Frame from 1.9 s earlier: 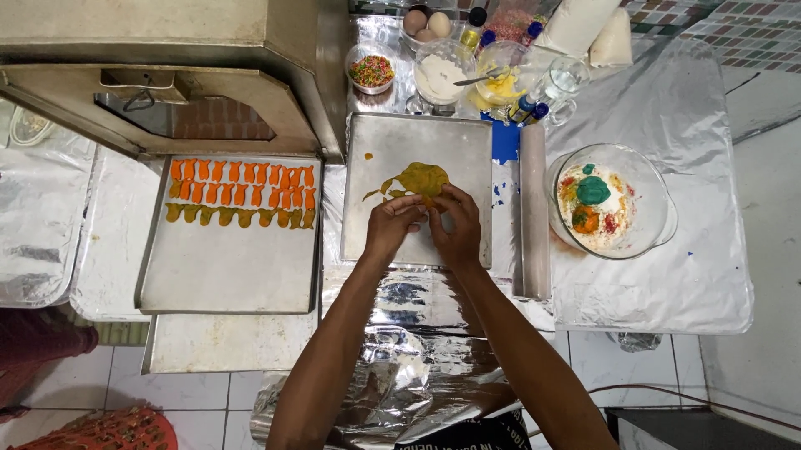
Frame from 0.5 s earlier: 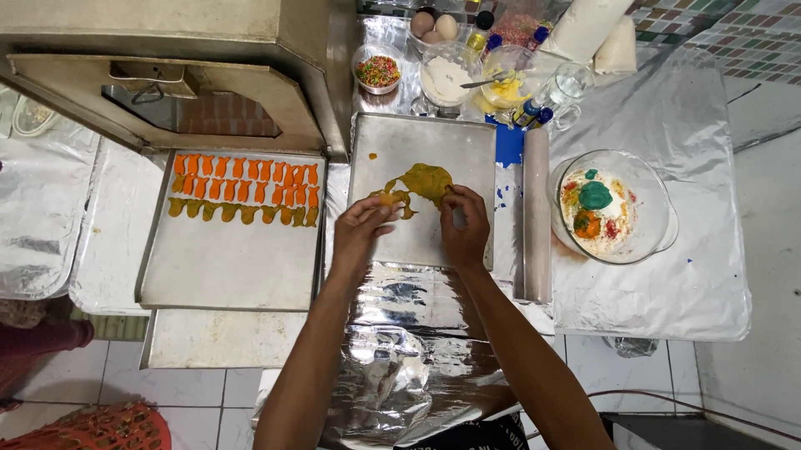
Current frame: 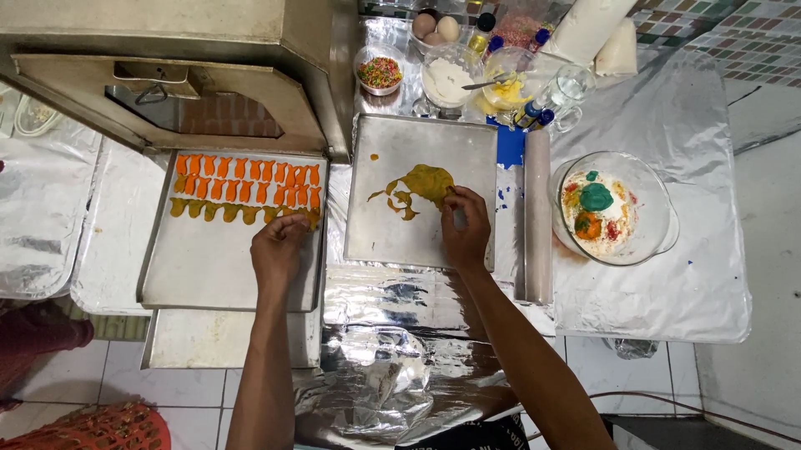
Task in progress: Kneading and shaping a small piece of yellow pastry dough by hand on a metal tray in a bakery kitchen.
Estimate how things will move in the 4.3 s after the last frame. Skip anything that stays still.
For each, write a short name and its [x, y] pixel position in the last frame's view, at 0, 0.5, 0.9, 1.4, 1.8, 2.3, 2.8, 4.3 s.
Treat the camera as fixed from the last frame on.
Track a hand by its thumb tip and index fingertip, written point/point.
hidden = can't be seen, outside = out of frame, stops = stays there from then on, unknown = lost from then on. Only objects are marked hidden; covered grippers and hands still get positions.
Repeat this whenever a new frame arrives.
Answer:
left hand: [303, 223]/[303, 219] [297, 237]/[300, 235] [304, 242]/[296, 247] [310, 241]/[300, 244] [311, 234]/[299, 245] [311, 241]/[300, 246] [300, 246]/[298, 249] [296, 242]/[298, 235]

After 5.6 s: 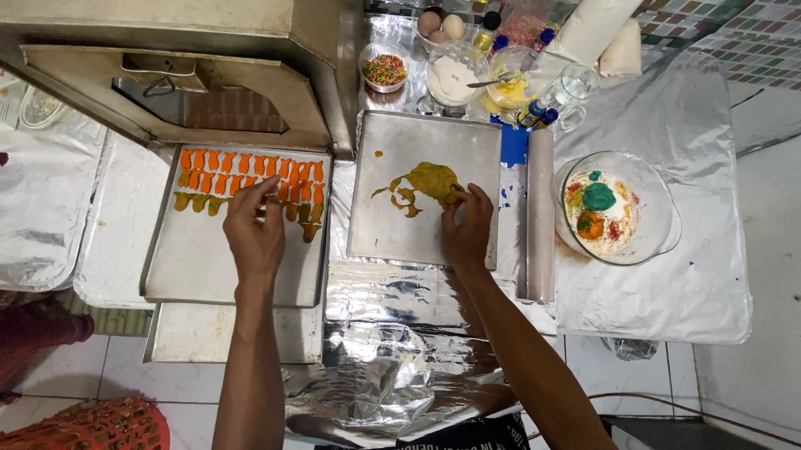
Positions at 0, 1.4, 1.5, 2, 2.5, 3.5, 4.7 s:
left hand: [271, 203]/[277, 179] [435, 218]/[442, 200] [435, 219]/[445, 201] [429, 219]/[440, 204] [429, 220]/[444, 207] [432, 219]/[447, 206] [428, 218]/[436, 197]
right hand: [451, 208]/[455, 197] [453, 217]/[457, 191] [450, 218]/[458, 188] [447, 219]/[458, 189] [459, 220]/[462, 184] [469, 220]/[471, 182] [445, 209]/[462, 188]

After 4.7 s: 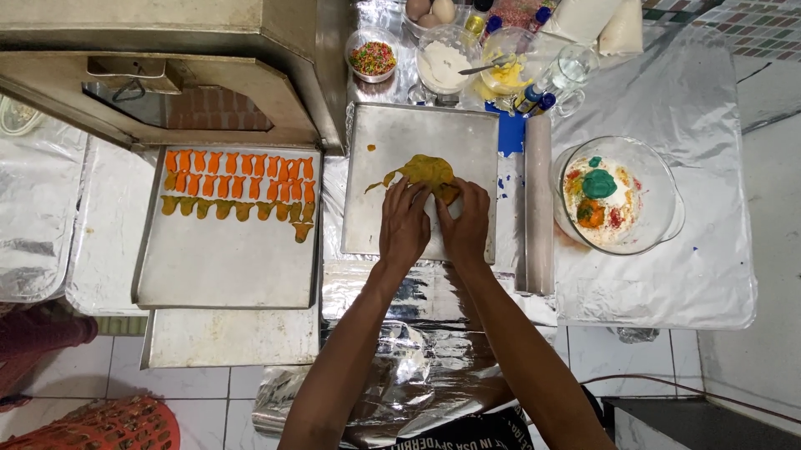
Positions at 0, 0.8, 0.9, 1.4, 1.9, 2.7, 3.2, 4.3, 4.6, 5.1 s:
left hand: [422, 211]/[430, 189] [423, 210]/[430, 190] [423, 210]/[431, 190] [424, 209]/[444, 187] stops

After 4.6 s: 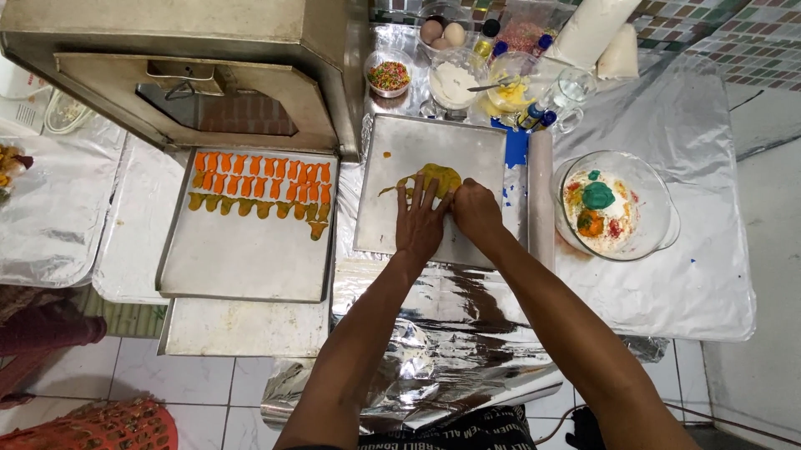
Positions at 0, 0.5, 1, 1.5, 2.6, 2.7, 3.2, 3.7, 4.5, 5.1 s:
left hand: [442, 214]/[452, 193] [441, 214]/[452, 188] [436, 210]/[440, 179] [437, 210]/[439, 183] [429, 206]/[433, 180] stops
right hand: [451, 201]/[461, 200] [451, 200]/[462, 199] [455, 209]/[457, 195] [449, 206]/[458, 192] [451, 199]/[445, 175] [449, 199]/[446, 180] [447, 194]/[442, 174] stops

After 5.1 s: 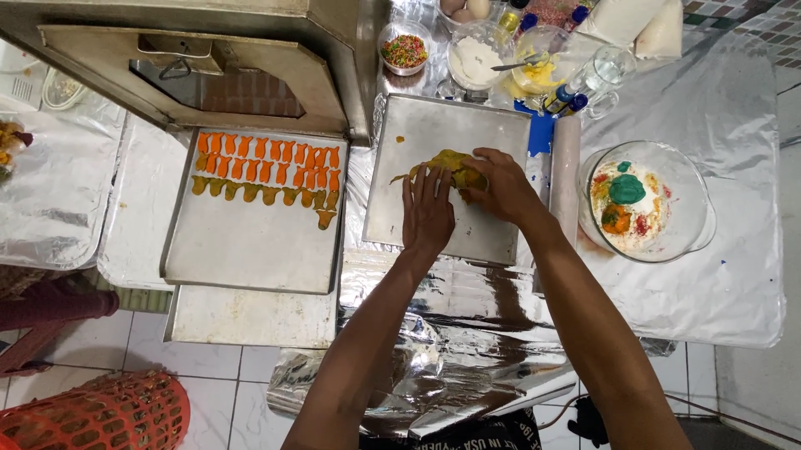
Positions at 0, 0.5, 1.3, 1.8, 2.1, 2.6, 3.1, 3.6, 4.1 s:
right hand: [470, 191]/[461, 162] [466, 192]/[463, 173] [458, 183]/[465, 174] [458, 183]/[463, 182] [456, 182]/[462, 182] [457, 183]/[462, 179] [457, 183]/[461, 179] [477, 199]/[477, 189] [483, 197]/[487, 195]

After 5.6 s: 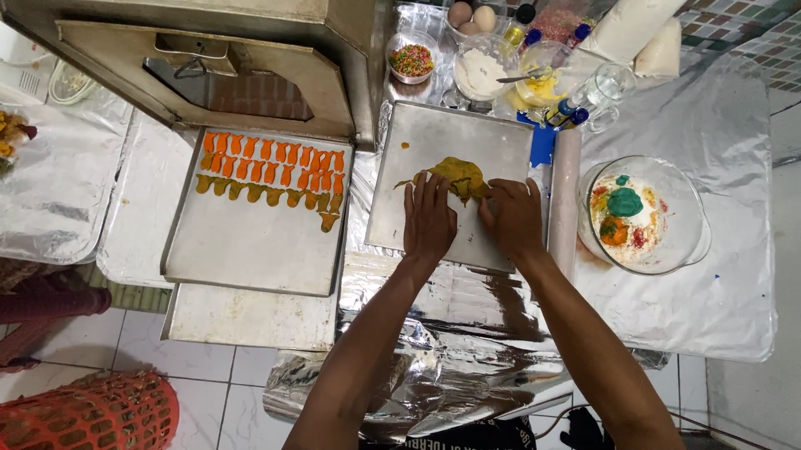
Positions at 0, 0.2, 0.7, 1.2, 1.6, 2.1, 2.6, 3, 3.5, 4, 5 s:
small cut-out yellow dough shape: [479, 195] [481, 196] [483, 195] [479, 196] [481, 197] [474, 210] [470, 210] [461, 202] [454, 197] [457, 196] [308, 206]
left hand: [445, 204]/[446, 179] [446, 205]/[447, 179] [446, 204]/[447, 179] [446, 204]/[448, 180] [446, 204]/[447, 179] [445, 205]/[446, 180] [438, 200]/[443, 177] [455, 197]/[470, 196] [439, 192]/[460, 188] [459, 210]/[463, 184] [319, 211]/[318, 201]
right hand: [483, 199]/[485, 195] [489, 190]/[487, 189] [496, 196]/[496, 197] [470, 201]/[480, 193] [487, 207]/[490, 204] [478, 212]/[477, 207] [479, 213]/[477, 208] [465, 214]/[471, 204] [485, 212]/[481, 202] [471, 213]/[469, 209] [462, 217]/[460, 212]

